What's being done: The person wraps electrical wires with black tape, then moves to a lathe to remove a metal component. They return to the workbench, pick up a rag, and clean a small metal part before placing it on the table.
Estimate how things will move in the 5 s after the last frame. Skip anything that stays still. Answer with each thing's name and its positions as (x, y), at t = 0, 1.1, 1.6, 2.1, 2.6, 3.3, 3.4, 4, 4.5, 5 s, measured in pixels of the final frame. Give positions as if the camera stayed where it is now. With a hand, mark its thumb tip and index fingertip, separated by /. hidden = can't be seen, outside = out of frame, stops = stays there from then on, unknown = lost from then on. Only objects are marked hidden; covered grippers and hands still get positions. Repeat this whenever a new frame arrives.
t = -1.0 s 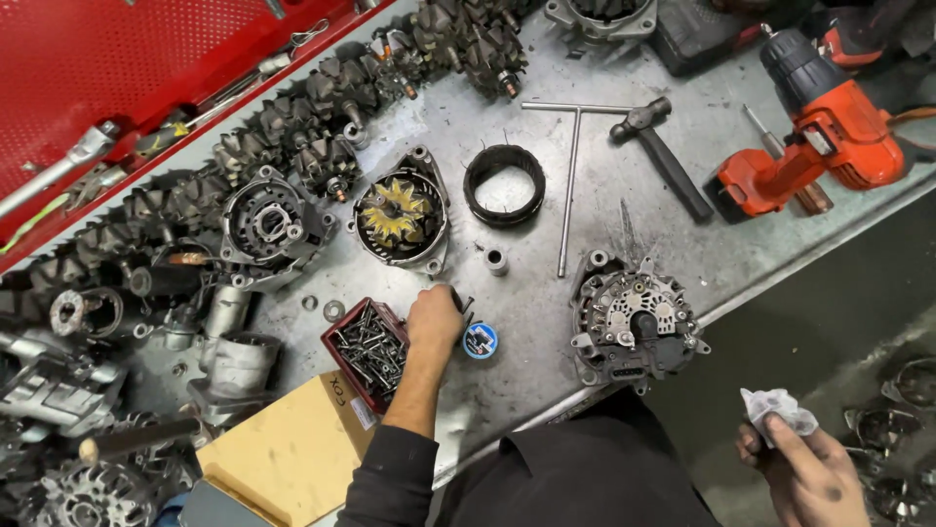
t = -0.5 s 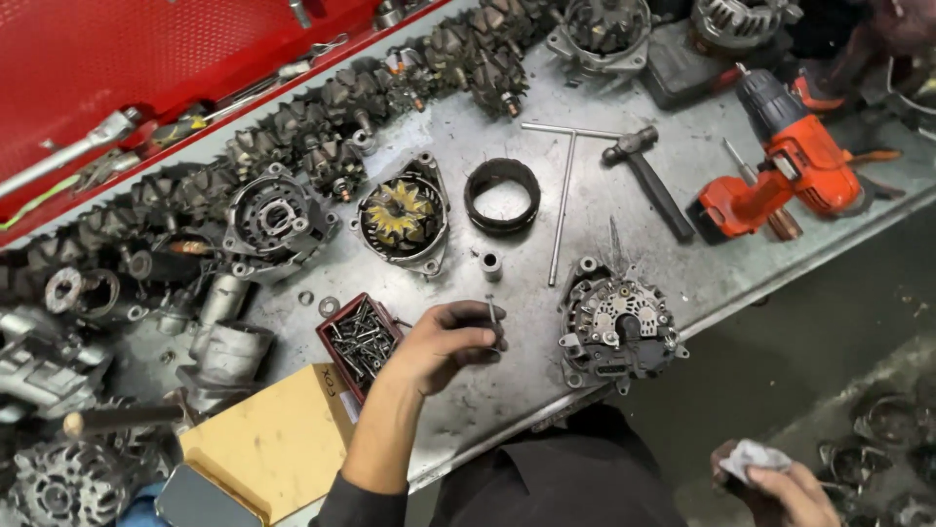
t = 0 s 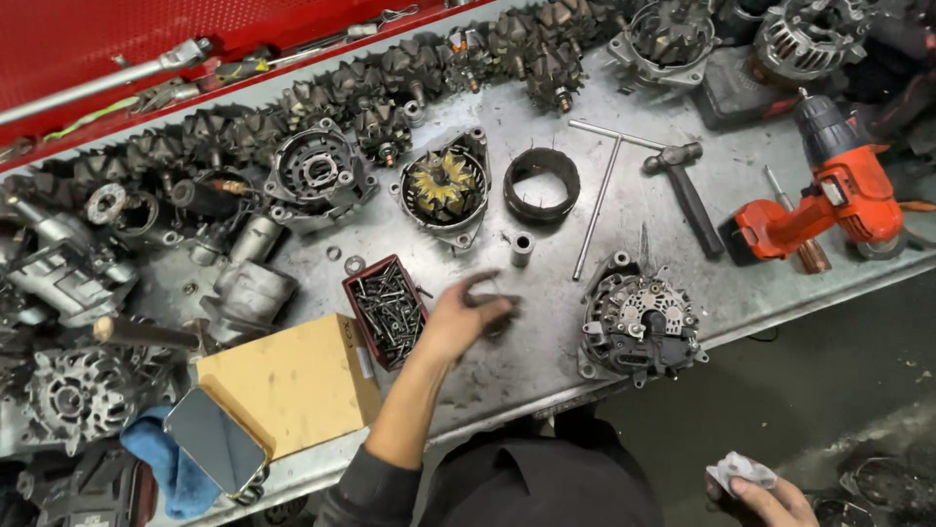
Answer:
crumpled white rag: (740, 473) (744, 475) (760, 477) (751, 459) (746, 463) (740, 456) (743, 454) (715, 439) (722, 442) (750, 452)
long steel bolt: hidden (495, 315) (495, 315) (495, 315) (495, 315) (496, 311) (495, 310) (549, 355) (700, 420) (730, 437)
long steel bolt: hidden (447, 255) hidden hidden hidden hidden hidden hidden (631, 392) (640, 367)
left hand: (497, 306)/(496, 277) (474, 284)/(463, 275) (447, 277)/(431, 285) (440, 288)/(433, 288) (437, 294)/(432, 298) (481, 311)/(464, 322) (474, 318)/(465, 315) (549, 370)/(535, 350) (641, 410)/(635, 397) (640, 332)/(647, 365)
right hand: (742, 492)/(730, 470) (743, 496)/(733, 476) (761, 496)/(748, 477) (753, 475)/(736, 460) (748, 477)/(730, 462) (741, 472)/(726, 455) (745, 472)/(730, 453) (713, 467)/(699, 437) (712, 415)/(689, 404) (726, 452)/(704, 441)

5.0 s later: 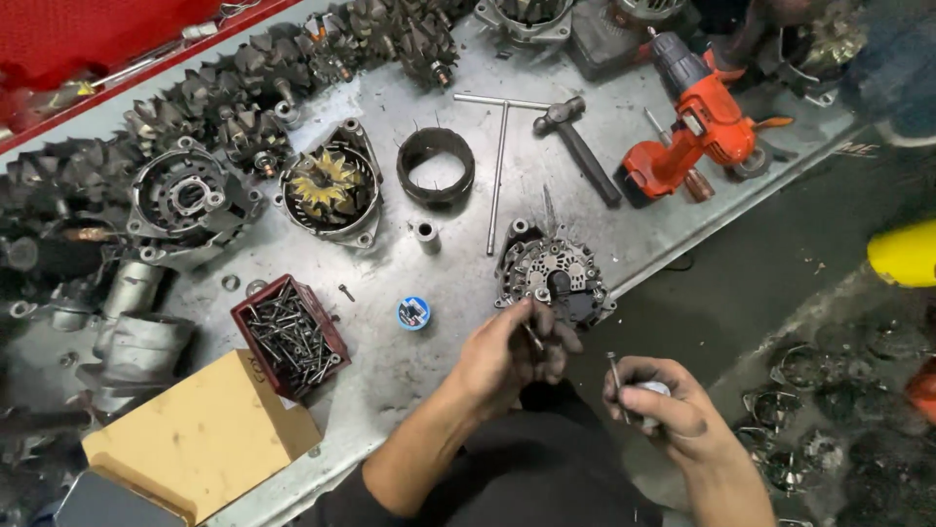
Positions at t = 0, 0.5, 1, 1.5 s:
crumpled white rag: (651, 394) (639, 400) (634, 398) (626, 401)
long steel bolt: (619, 388) (615, 387) (605, 389) (594, 387)
long steel bolt: (532, 337) (535, 359) (533, 362) (539, 369)
left hand: (527, 302)/(538, 333) (528, 317)/(571, 306) (532, 329)/(564, 308) (527, 323)/(569, 322)
right hand: (629, 400)/(611, 394) (625, 396)/(608, 394) (614, 399)/(599, 392) (606, 391)/(588, 389)

